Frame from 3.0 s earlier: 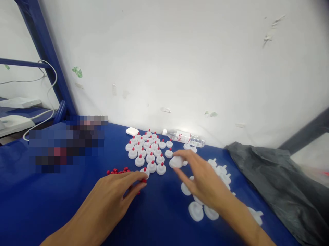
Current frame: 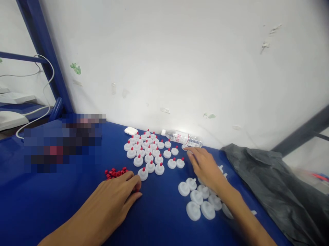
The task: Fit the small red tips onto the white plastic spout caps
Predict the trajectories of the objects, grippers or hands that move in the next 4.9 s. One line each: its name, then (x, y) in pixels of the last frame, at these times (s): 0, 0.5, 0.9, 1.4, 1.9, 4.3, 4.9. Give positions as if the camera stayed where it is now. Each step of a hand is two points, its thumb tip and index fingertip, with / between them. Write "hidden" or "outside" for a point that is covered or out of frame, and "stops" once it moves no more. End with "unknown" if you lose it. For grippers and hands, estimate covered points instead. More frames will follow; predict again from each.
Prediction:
white spout cap: (191, 152) (189, 153) (191, 152) (155, 185) (153, 187) (184, 156) (184, 156)
white spout cap: (185, 146) (185, 146) (185, 146) (185, 146) (185, 146) (183, 147) (173, 159)
small red tip: hidden hidden hidden hidden hidden (108, 177) (142, 171)
left hand: (136, 190)/(137, 195) (136, 193)/(138, 197) (140, 189)/(143, 192) (144, 177)/(149, 179) unknown
right hand: (190, 153)/(184, 150) (192, 154)/(188, 151) (191, 154)/(188, 150) (158, 189)/(152, 191) (156, 195)/(152, 185) (184, 148)/(181, 147) (172, 169)/(161, 166)

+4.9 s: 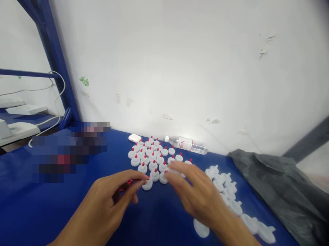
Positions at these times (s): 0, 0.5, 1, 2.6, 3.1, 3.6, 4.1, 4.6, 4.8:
white spout cap: (178, 166) (160, 189) (160, 192) (173, 187) (174, 186) (175, 180) stops
white spout cap: (190, 198) (190, 198) (190, 198) (190, 198) (190, 198) (190, 198) (182, 180) (163, 189) (161, 193)
small red tip: (147, 180) (147, 184) (148, 188) hidden hidden (176, 175) stops
small red tip: hidden hidden hidden hidden hidden hidden (136, 188) (149, 191) (151, 195)
left hand: (143, 181)/(148, 182) (150, 186)/(155, 187) (145, 188)/(152, 196) (114, 193)/(119, 192) (124, 189)/(125, 194) (126, 186)/(122, 194) (139, 190)/(141, 190) (149, 192)/(158, 192) (152, 196)/(161, 195)
right hand: (176, 177)/(165, 175) (161, 198)/(155, 198) (165, 199)/(155, 207) (172, 186)/(168, 186) (173, 186)/(176, 191) (184, 179)/(185, 176) (182, 187)/(181, 179) (163, 195)/(158, 180) (159, 199)/(156, 183)

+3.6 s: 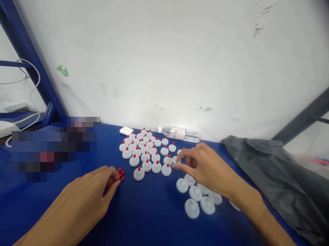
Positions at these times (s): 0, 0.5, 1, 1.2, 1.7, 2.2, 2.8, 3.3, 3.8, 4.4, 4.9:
white spout cap: (182, 185) (175, 170) (154, 179) (152, 183) (153, 183) (149, 195) (158, 183) (158, 188) stops
white spout cap: (190, 180) (190, 180) (190, 180) (190, 180) (190, 180) (190, 180) (189, 180) (189, 180) (182, 169) (152, 188) (147, 190)
small red tip: hidden (127, 180) (140, 182) (141, 186) (141, 184) (139, 193) (159, 180) (161, 182) (161, 182) hidden hidden
small red tip: hidden hidden hidden hidden hidden hidden hidden hidden (121, 180) (133, 187) (136, 187)
left hand: (118, 179)/(115, 187) (129, 182)/(132, 182) (138, 183)/(147, 182) (141, 187)/(150, 185) (139, 184)/(146, 181) (131, 195)/(139, 207) (117, 179)/(123, 179) (117, 177)/(122, 183) (116, 178)/(120, 185) (137, 190)/(140, 188) (136, 191)/(143, 184)
right hand: (176, 168)/(177, 165) (174, 176)/(174, 169) (153, 185)/(148, 171) (149, 189)/(147, 174) (145, 193)/(151, 180) (141, 207)/(143, 193) (156, 181)/(158, 182) (187, 172)/(190, 173) (185, 171)/(182, 168) (151, 194)/(148, 180) (144, 200)/(142, 180)

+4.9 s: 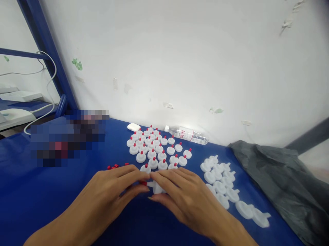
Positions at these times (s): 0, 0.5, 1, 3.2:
right hand: (152, 196)/(150, 176) (153, 198)/(146, 180) (158, 191)/(143, 182) (163, 183)/(160, 175)

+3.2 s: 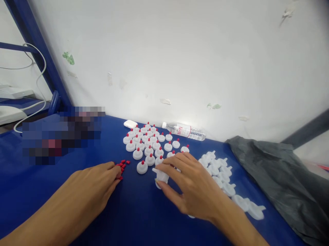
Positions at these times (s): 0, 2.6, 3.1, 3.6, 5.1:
white spout cap: (161, 175) (192, 157) (188, 166) stops
white spout cap: hidden (202, 183) (202, 183) (198, 168) (154, 191)
small red tip: (119, 176) (192, 152) (191, 162) stops
small red tip: hidden hidden hidden (120, 168) (143, 188)
left hand: (115, 180)/(118, 184) (115, 173)/(119, 174) unknown
right hand: (159, 180)/(156, 171) (193, 153)/(192, 151) (199, 165)/(197, 166) (198, 168)/(194, 168) (150, 200)/(150, 180)

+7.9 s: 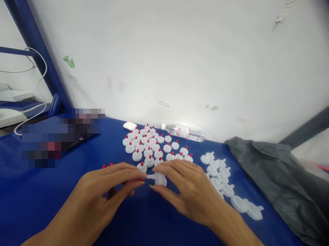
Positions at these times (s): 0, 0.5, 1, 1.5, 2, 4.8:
white spout cap: (159, 178) (157, 183) (151, 189) (156, 175) (201, 146) (190, 153)
white spout cap: (205, 159) (205, 159) (205, 159) (205, 159) hidden (157, 185)
small red tip: (143, 178) (143, 179) (142, 179) (142, 179) (197, 142) (193, 149)
right hand: (153, 187)/(153, 172) (149, 191)/(150, 175) (145, 200)/(145, 179) (153, 184)/(146, 176) (197, 145)/(196, 144) (147, 200)/(152, 173)

